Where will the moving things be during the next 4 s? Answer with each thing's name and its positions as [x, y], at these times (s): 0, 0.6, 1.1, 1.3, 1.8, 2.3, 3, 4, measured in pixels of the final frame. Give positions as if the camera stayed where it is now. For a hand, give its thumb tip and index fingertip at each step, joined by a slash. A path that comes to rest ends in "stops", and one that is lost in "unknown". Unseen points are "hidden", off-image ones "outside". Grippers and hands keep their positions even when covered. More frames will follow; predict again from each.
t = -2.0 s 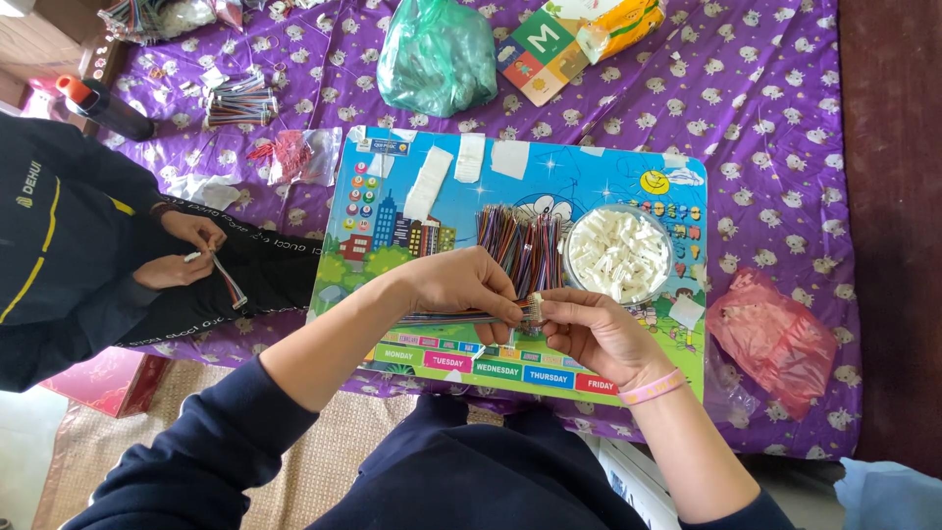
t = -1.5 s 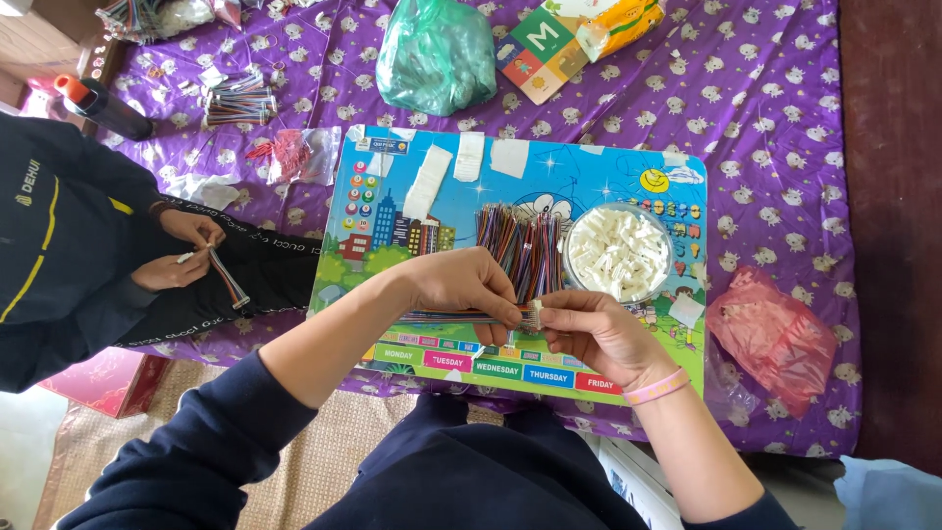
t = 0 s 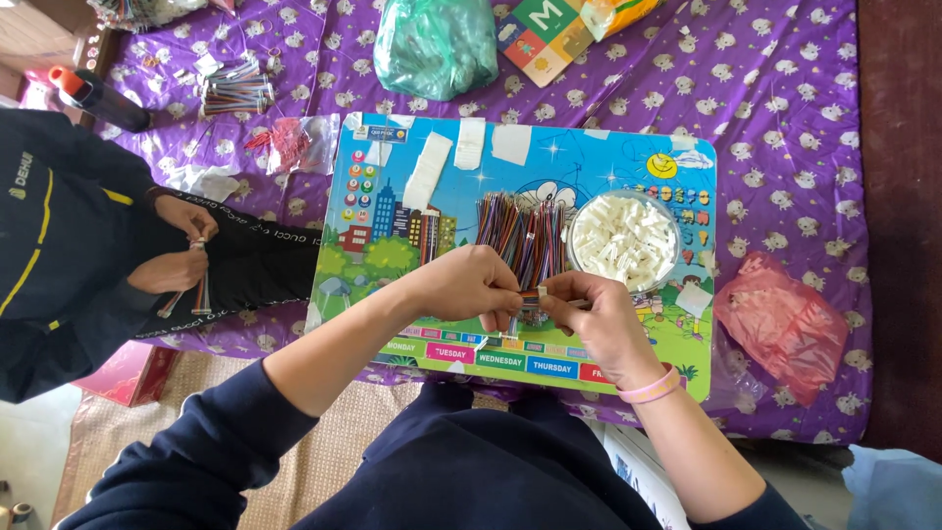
multicolored ribbon cable: [474, 305] [474, 301] [478, 294] [488, 286] [463, 269] [451, 267] [427, 264] [427, 264]
multicolored ribbon cable: hidden hidden hidden hidden hidden [529, 281] [524, 243] [512, 228]
small white plastic connector: [542, 291] [538, 286] [539, 284] [547, 279] [504, 241] [482, 238] [444, 233] [444, 233]
left hand: [519, 304]/[520, 320] [524, 281]/[523, 305] [525, 273]/[506, 293] [526, 288]/[509, 305] [496, 262]/[495, 278] [471, 256]/[472, 245] [535, 262]/[565, 264] [534, 243]/[541, 261]
right hand: [542, 303]/[538, 297] [539, 296]/[536, 291] [537, 294]/[536, 288] [547, 286]/[545, 280] [554, 283]/[547, 279] [517, 306]/[531, 322] [543, 281]/[537, 293] [528, 306]/[530, 311]

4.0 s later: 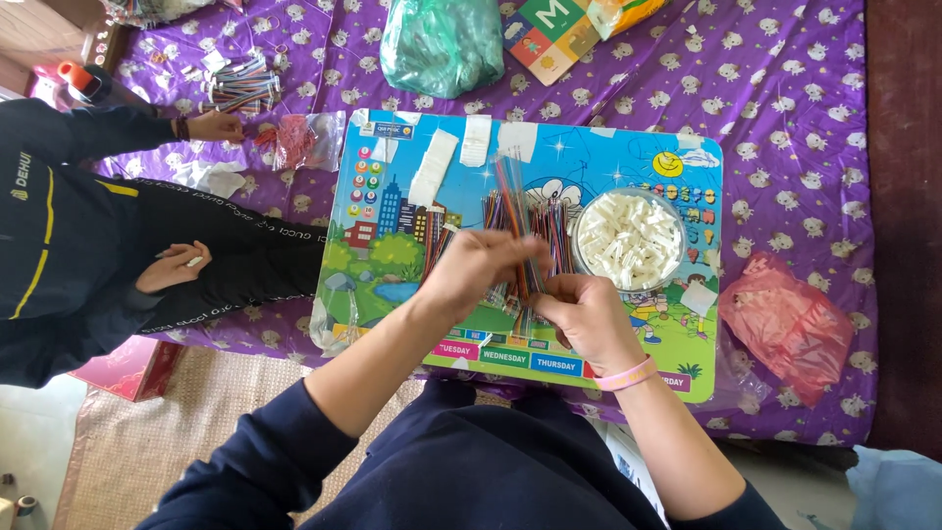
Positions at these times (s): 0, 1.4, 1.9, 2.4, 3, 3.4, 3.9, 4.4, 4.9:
multicolored ribbon cable: [517, 224] [511, 315] [511, 316] [485, 308] [476, 315] stops
small white plastic connector: hidden hidden hidden [556, 270] [547, 294] [552, 299] stops
left hand: [539, 239]/[546, 257] [547, 280]/[549, 284] [555, 276]/[558, 285] [530, 277]/[533, 282] [536, 313]/[535, 320] [530, 323]/[531, 325] [532, 323]/[535, 327] [529, 322]/[530, 326] [529, 321]/[526, 322]
right hand: [532, 302]/[534, 307] [564, 243]/[552, 263] [550, 238]/[548, 275] [569, 278]/[555, 235] [544, 309]/[537, 299] [558, 309]/[547, 293] [563, 306]/[550, 294] [559, 304]/[546, 292] [553, 306]/[545, 298]

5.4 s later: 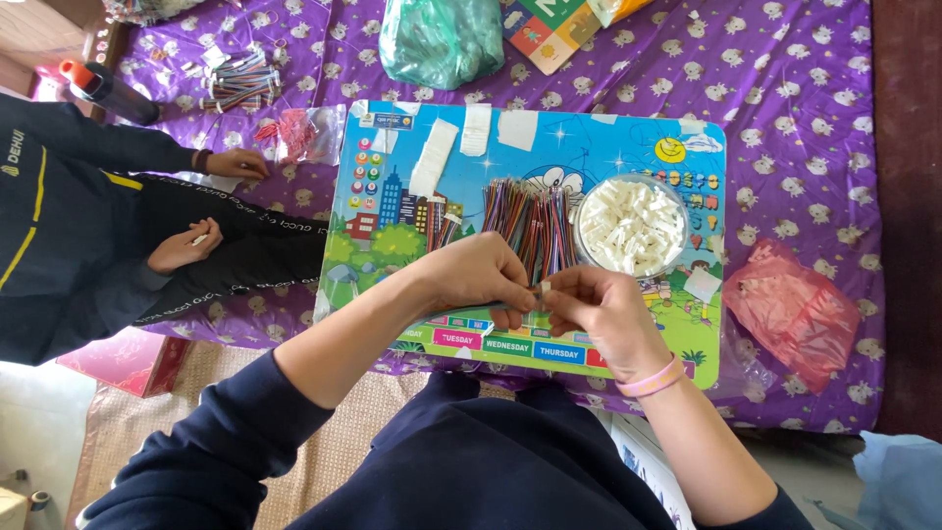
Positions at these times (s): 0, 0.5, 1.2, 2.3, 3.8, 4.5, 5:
multicolored ribbon cable: [471, 306] [481, 298] [502, 261] [410, 214] stops
multicolored ribbon cable: hidden hidden hidden hidden [526, 200] [497, 278] [503, 285]
small white plastic connector: [545, 289] [544, 289] [562, 264] [423, 181] stops
left hand: [531, 304]/[528, 312] [522, 300]/[522, 317] [548, 269]/[534, 257] [497, 262]/[496, 257] [542, 253]/[541, 266] [542, 208]/[546, 221] [557, 242]/[558, 249]
right hand: [544, 294]/[541, 292] [541, 297]/[540, 295] [564, 274]/[562, 268] [614, 241]/[610, 226] [531, 270]/[530, 277] [562, 250]/[554, 266] [557, 202]/[561, 241]

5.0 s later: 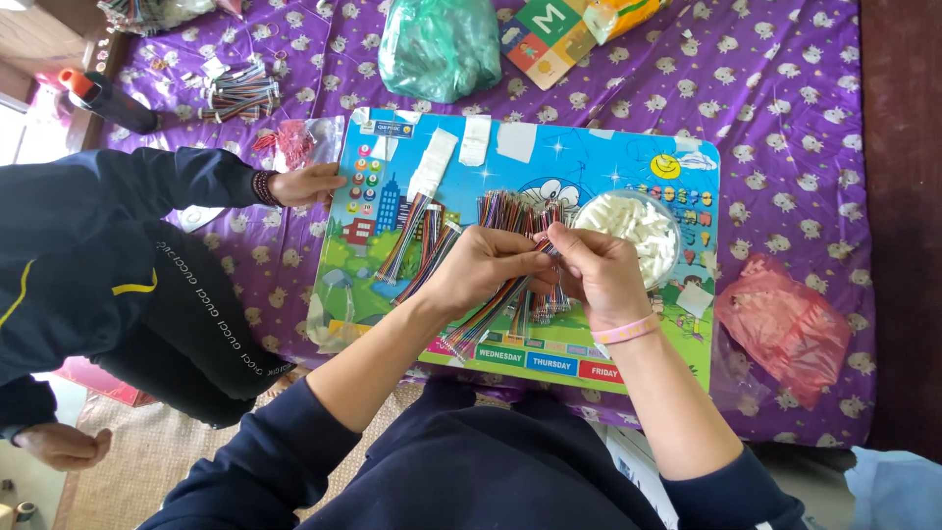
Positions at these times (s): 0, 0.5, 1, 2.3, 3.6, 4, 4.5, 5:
multicolored ribbon cable: [497, 302] [499, 302] [487, 300] [490, 281] [471, 280] [474, 274] [476, 279] [472, 284]
left hand: [551, 259]/[552, 267] [551, 255]/[552, 261] [539, 249]/[540, 254] [550, 258]/[553, 262] [536, 278]/[536, 282] stops
right hand: [551, 220]/[555, 259] [548, 220]/[562, 268] [563, 221]/[542, 227] [559, 259]/[546, 236] [565, 266]/[552, 255] [565, 266]/[554, 250] [566, 269]/[555, 257] [555, 271]/[554, 260]

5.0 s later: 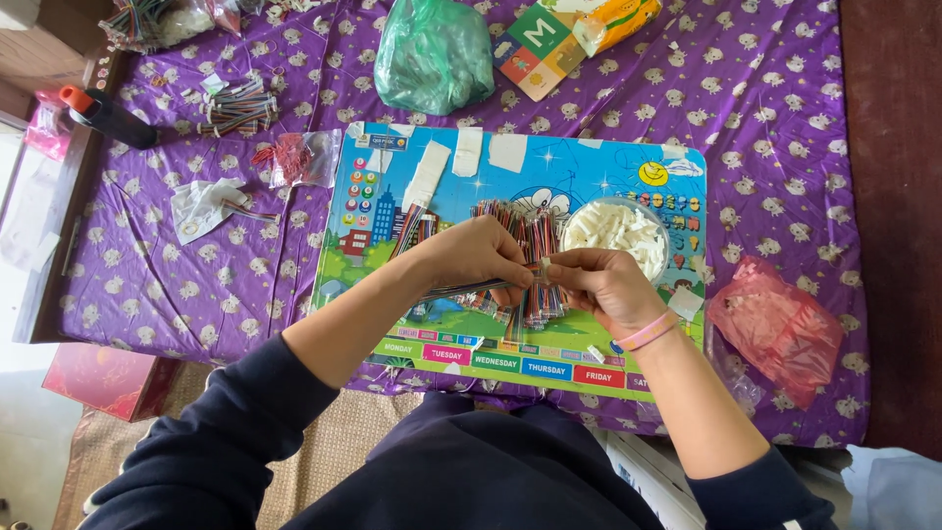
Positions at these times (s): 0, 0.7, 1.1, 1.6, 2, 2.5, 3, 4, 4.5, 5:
multicolored ribbon cable: [468, 286] [475, 289] [477, 280] [493, 267] [457, 248] [423, 251] stops
multicolored ribbon cable: hidden hidden hidden hidden hidden [547, 263] [544, 234] [528, 201] [514, 219] [519, 285]
small white plastic connector: [545, 265] [545, 274] [545, 267] [547, 257] [499, 223] [462, 220] stops
left hand: [530, 280]/[529, 287] [524, 279]/[527, 294] [528, 272]/[534, 285] [527, 265]/[517, 281] [488, 246]/[486, 257] [520, 267]/[521, 265] [545, 237]/[559, 247] [552, 232]/[557, 245] [510, 176]/[524, 182] [561, 235]/[559, 242]
right hand: [549, 273]/[547, 263] [538, 280]/[538, 270] [540, 277]/[540, 268] [541, 265]/[543, 259] [538, 281]/[544, 286] [554, 303]/[563, 311] [548, 247]/[544, 268] [540, 266]/[541, 270] [528, 282]/[528, 292] [544, 198]/[552, 227]

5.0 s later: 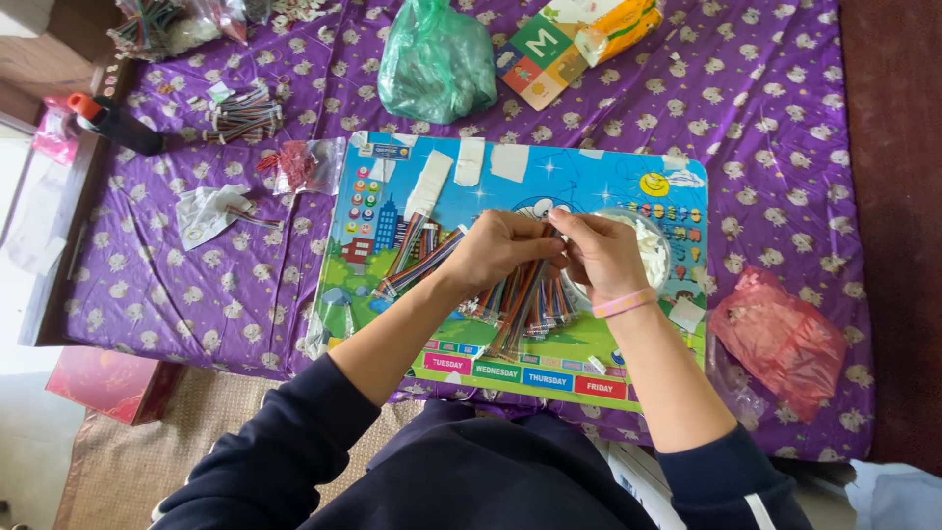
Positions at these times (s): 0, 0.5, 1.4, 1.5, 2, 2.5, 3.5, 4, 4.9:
multicolored ribbon cable: [520, 294] [524, 294] [522, 298] [515, 298] [487, 297] [480, 301] [470, 292] stops
small white plastic connector: hidden hidden hidden hidden [558, 261] [544, 274] stops
left hand: [562, 245]/[560, 252] [549, 249]/[548, 255] [544, 252]/[545, 262] [551, 249]/[552, 259] [538, 262]/[540, 269] [536, 285]/[538, 287] [521, 286]/[528, 292] [521, 289]/[526, 292] [523, 295]/[526, 298]
right hand: [545, 208]/[554, 237] [562, 211]/[567, 252] [551, 213]/[570, 264] [549, 209]/[568, 261] [557, 258]/[545, 241] [539, 287]/[534, 270] [555, 277]/[545, 260] stops

